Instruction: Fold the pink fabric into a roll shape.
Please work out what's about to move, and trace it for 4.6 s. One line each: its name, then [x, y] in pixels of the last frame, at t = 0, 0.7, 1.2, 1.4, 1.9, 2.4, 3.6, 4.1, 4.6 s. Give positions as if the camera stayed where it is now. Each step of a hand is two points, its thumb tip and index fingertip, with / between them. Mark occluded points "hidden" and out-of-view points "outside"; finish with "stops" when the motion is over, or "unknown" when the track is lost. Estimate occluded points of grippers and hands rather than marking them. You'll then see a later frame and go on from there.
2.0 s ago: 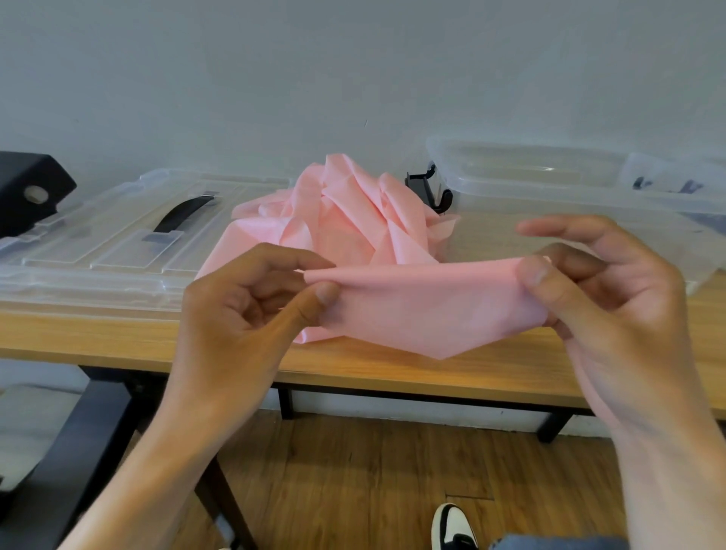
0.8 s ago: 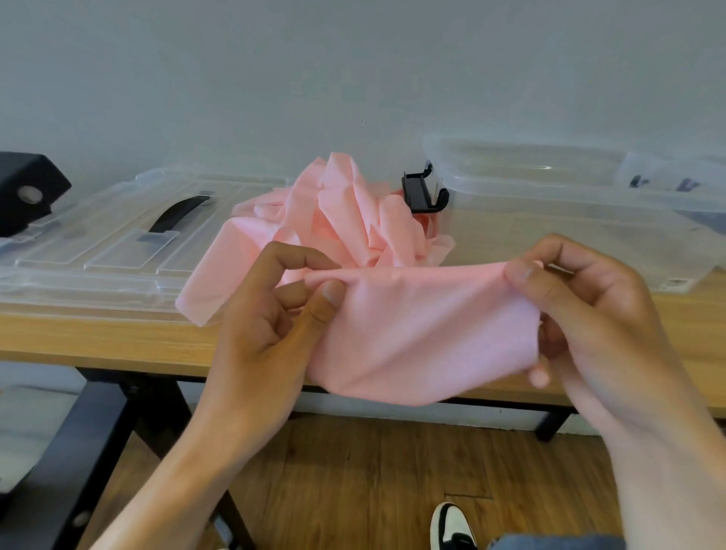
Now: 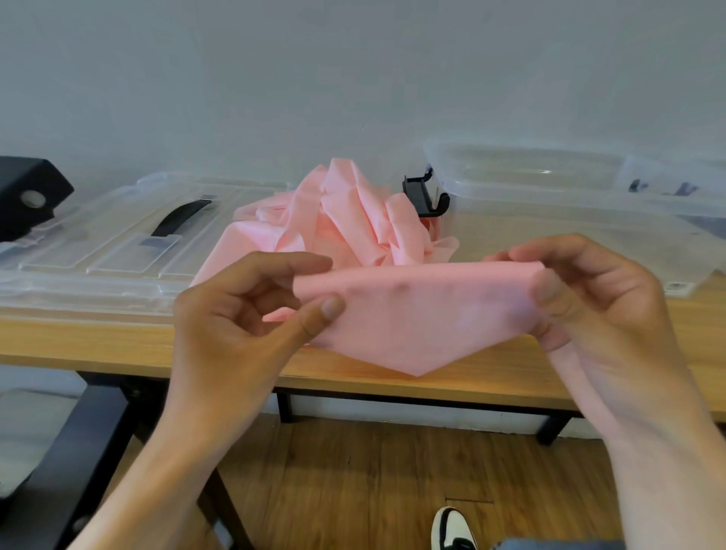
pink fabric strip: [380, 281] [375, 284] [373, 290] [380, 302] [383, 299] [377, 295] [375, 288] [375, 283] [378, 301]
left hand: [334, 301]/[326, 264] [325, 298]/[325, 267] [327, 280]/[322, 280] [330, 280]/[318, 288] [335, 291]/[333, 269] [326, 292]/[327, 256] [318, 281]/[329, 248] [318, 280]/[331, 267] [305, 275]/[316, 279]
right hand: [545, 282]/[515, 257] [506, 308]/[506, 268] [518, 271]/[515, 285] [514, 268]/[512, 282] [489, 275]/[518, 285] [521, 288]/[514, 266] [543, 266]/[525, 253] [537, 258]/[524, 250] [528, 258]/[519, 258]

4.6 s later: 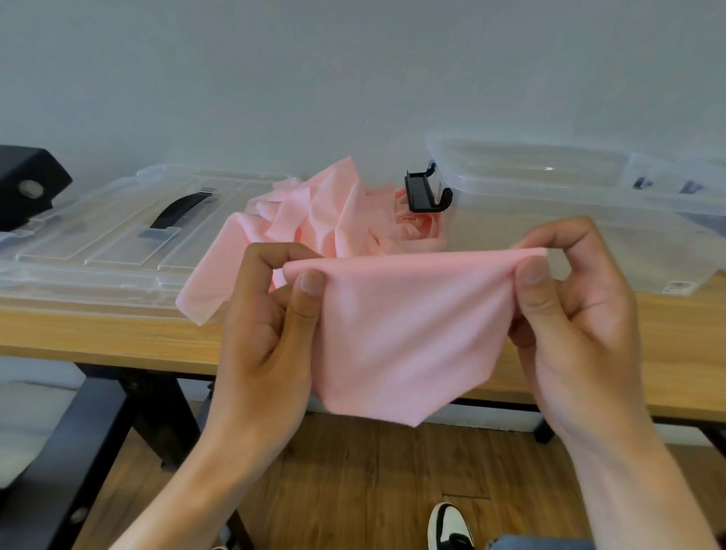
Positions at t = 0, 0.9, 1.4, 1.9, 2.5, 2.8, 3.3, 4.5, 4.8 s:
left hand: [306, 268]/[317, 272] [317, 269]/[322, 248] [323, 287]/[319, 245] [339, 294]/[331, 247] [337, 296]/[330, 246] [320, 277]/[324, 250] [342, 297]/[341, 255] [331, 291]/[326, 256] [329, 289]/[325, 246]
right hand: [534, 252]/[525, 253] [522, 246]/[517, 259] [539, 270]/[517, 253] [503, 268]/[540, 255] [537, 251]/[527, 265] [533, 258]/[525, 243] [541, 269]/[531, 257] [509, 270]/[523, 251] [523, 286]/[521, 246]

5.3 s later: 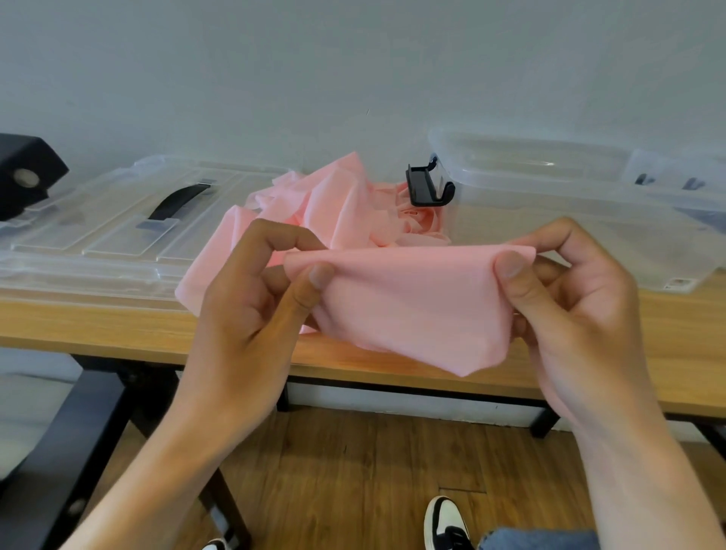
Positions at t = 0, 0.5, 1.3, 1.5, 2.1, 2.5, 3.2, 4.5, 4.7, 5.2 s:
left hand: [321, 264]/[325, 256] [339, 279]/[331, 248] [331, 275]/[339, 257] [344, 292]/[340, 254] [326, 267]/[325, 263] [321, 265]/[319, 261] [306, 256]/[312, 273] [330, 274]/[323, 251] [316, 263]/[313, 252] [330, 289]/[325, 247]
right hand: [515, 243]/[513, 256] [503, 262]/[504, 247] [519, 253]/[508, 266] [520, 251]/[508, 245] [508, 262]/[496, 247] [521, 254]/[507, 250] [526, 258]/[516, 253] [505, 260]/[496, 254] [492, 289]/[491, 246] [511, 260]/[502, 237]

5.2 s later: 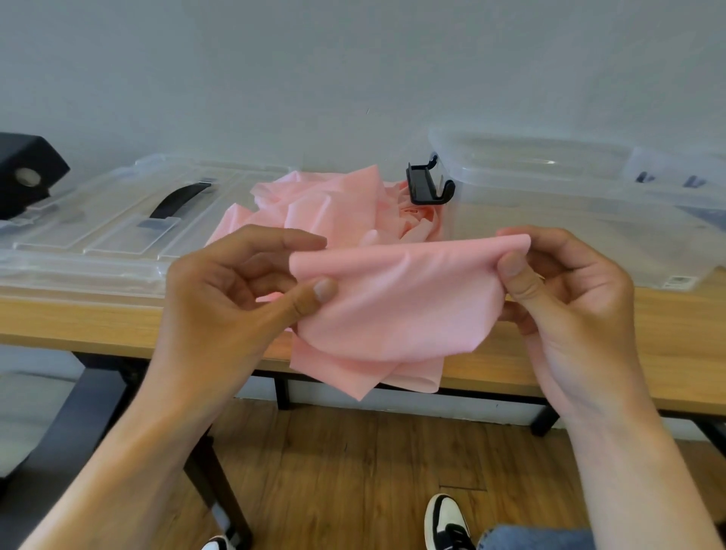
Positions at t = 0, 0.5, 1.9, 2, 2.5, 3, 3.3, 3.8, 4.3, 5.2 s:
pink fabric strip: [372, 281] [370, 282] [374, 277] [376, 277] [374, 280] [375, 280] [374, 281] [383, 287] [392, 307] [397, 187]
left hand: [329, 287]/[325, 245] [320, 272]/[322, 249] [319, 260]/[326, 252] [325, 259]/[327, 256] [328, 272]/[327, 239] [331, 275]/[324, 241] [330, 267]/[328, 255] [330, 253]/[334, 254] [332, 220]/[328, 226] outside
right hand: [510, 258]/[501, 235] [503, 258]/[496, 241] [503, 264]/[508, 231] [502, 260]/[507, 232] [520, 269]/[514, 239] [515, 277]/[510, 246] [537, 250]/[525, 261] [546, 237]/[539, 245] [536, 198]/[532, 228] outside

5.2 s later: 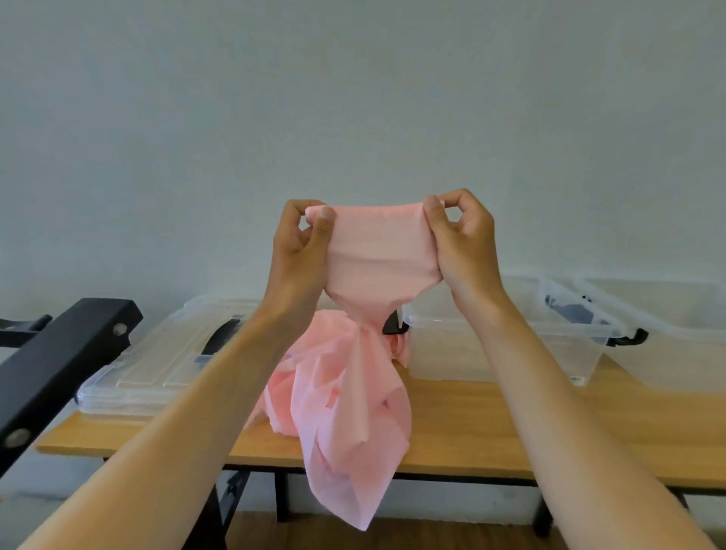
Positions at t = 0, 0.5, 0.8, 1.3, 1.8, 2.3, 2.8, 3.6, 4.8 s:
pink fabric strip: [357, 357] [360, 314] [360, 310] [357, 312] [360, 315] [358, 318] [385, 280] [354, 352] [352, 394]
left hand: [325, 205]/[327, 219] [330, 130]/[330, 140] [341, 123]/[339, 125] [349, 138]/[343, 131] [341, 145]/[335, 131] [336, 53]/[338, 45] outside [322, 220]/[320, 205] [320, 347]/[316, 327]
right hand: [430, 197]/[432, 213] [417, 135]/[419, 156] [420, 120]/[419, 137] [415, 136]/[415, 138] [416, 130]/[436, 145] [442, 60]/[435, 79] outside [412, 203]/[413, 222] [399, 334]/[394, 340]

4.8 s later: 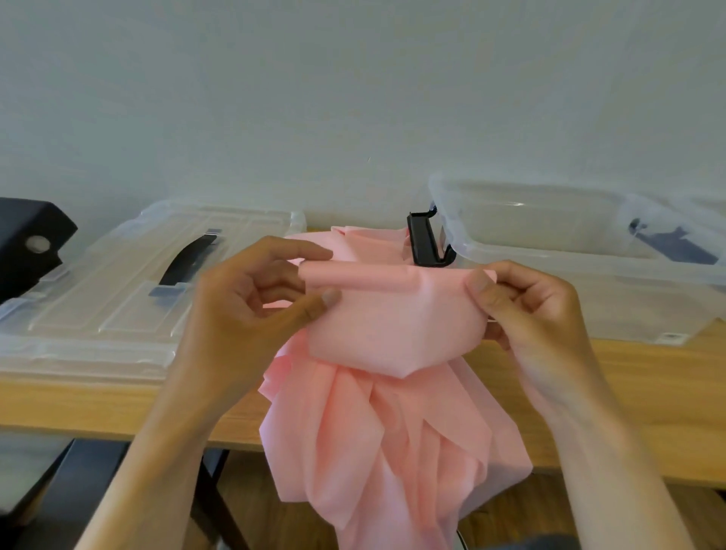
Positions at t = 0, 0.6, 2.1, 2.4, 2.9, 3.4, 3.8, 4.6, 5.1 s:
pink fabric strip: [391, 374] [385, 363] [384, 366] [385, 370] [381, 376] [381, 377] [378, 380] [382, 384] [421, 429]
left hand: [336, 294]/[329, 258] [316, 305]/[314, 268] [326, 311]/[329, 281] [325, 304]/[331, 288] [326, 327]/[325, 287] [319, 323]/[320, 289] [316, 342]/[317, 297] [329, 331]/[333, 281] [313, 291]/[332, 267]
right hand: [473, 276]/[462, 285] [467, 304]/[458, 268] [456, 300]/[450, 296] [462, 299]/[456, 280] [458, 313]/[451, 287] [455, 311]/[445, 300] [455, 315]/[446, 295] [480, 288]/[467, 286] [562, 258]/[551, 287]

